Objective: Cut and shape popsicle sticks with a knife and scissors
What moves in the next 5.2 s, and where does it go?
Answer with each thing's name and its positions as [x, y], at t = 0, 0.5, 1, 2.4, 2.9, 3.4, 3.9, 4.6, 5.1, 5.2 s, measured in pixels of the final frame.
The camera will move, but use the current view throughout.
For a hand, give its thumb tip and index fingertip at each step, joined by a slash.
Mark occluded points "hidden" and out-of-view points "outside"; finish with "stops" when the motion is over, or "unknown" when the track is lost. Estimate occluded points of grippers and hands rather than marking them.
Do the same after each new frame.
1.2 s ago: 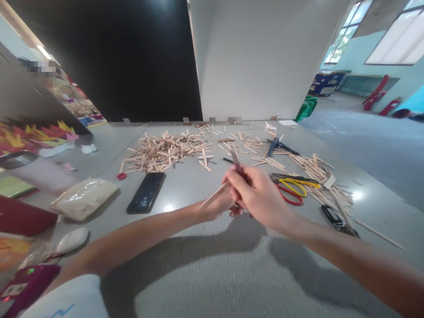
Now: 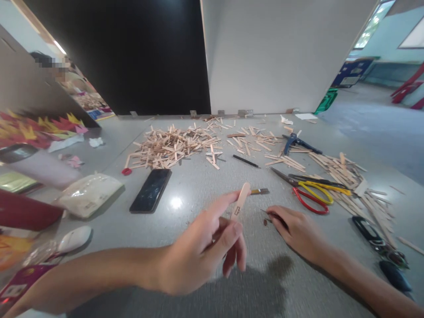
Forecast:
marked wooden popsicle stick: [240, 203] [245, 209] [243, 208] [251, 206] [249, 199] [249, 194] [266, 190] [287, 230] stops
red and yellow handled scissors: [299, 187] [299, 187] [299, 187] [299, 187] [299, 188] [299, 187] [289, 249] [284, 258] stops
left hand: [245, 219]/[250, 199] [250, 225]/[258, 209] [251, 221]/[256, 209] [251, 213]/[252, 234] [246, 203]/[233, 226] [241, 201]/[222, 225] [258, 195]/[254, 226] [276, 230]/[269, 267] [275, 233]/[272, 271] [274, 233]/[272, 271]
right hand: [272, 215]/[262, 217] [273, 215]/[263, 217] [275, 213]/[265, 214] [268, 218]/[259, 217] [309, 198]/[304, 200] [295, 195]/[295, 207] [314, 286]/[261, 255] [286, 295]/[260, 265] [292, 309]/[261, 261] [293, 306]/[261, 257]

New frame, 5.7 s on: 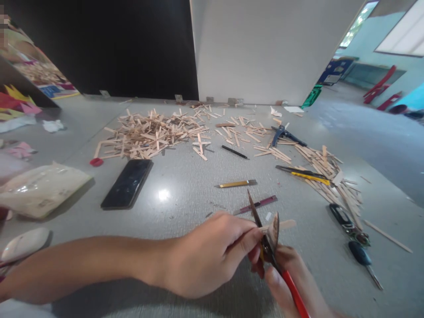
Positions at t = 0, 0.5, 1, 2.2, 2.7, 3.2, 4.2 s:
left hand: [264, 230]/[251, 269] [264, 230]/[252, 268] [263, 228]/[252, 270] [266, 231]/[254, 271] [269, 219]/[253, 263] [264, 229]/[255, 268] [260, 229]/[253, 268]
right hand: [270, 274]/[255, 249] [268, 274]/[258, 259] [262, 270]/[254, 262] [264, 272]/[253, 271] [273, 288]/[244, 263] [269, 282]/[249, 267] [265, 269]/[253, 273]

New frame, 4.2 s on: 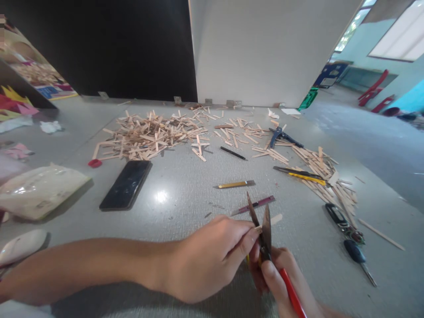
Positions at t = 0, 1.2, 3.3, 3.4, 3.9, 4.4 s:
marked wooden popsicle stick: [266, 224] [251, 186] [228, 193] [227, 194] [235, 176] [238, 169]
red and yellow handled scissors: [267, 254] hidden [261, 245] [261, 245] [263, 239] [264, 242]
left hand: [258, 228]/[251, 265] [241, 190]/[235, 226] [219, 193]/[209, 210] [216, 194]/[206, 210] [230, 176]/[222, 202] [232, 174]/[234, 190]

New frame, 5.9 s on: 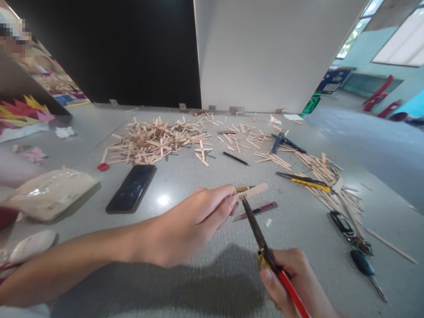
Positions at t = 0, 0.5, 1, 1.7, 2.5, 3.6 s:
marked wooden popsicle stick: [250, 193] [249, 192] [248, 191] [246, 189] [232, 195] [226, 195]
left hand: [241, 196]/[226, 221] [243, 195]/[228, 220] [242, 197]/[228, 219] [240, 195]/[228, 217] [227, 198]/[214, 209] [226, 199]/[233, 213]
right hand: [257, 266]/[275, 292] [257, 267]/[271, 292] [253, 261]/[268, 291] [251, 251]/[269, 289] [257, 244]/[273, 287] [248, 247]/[281, 288]

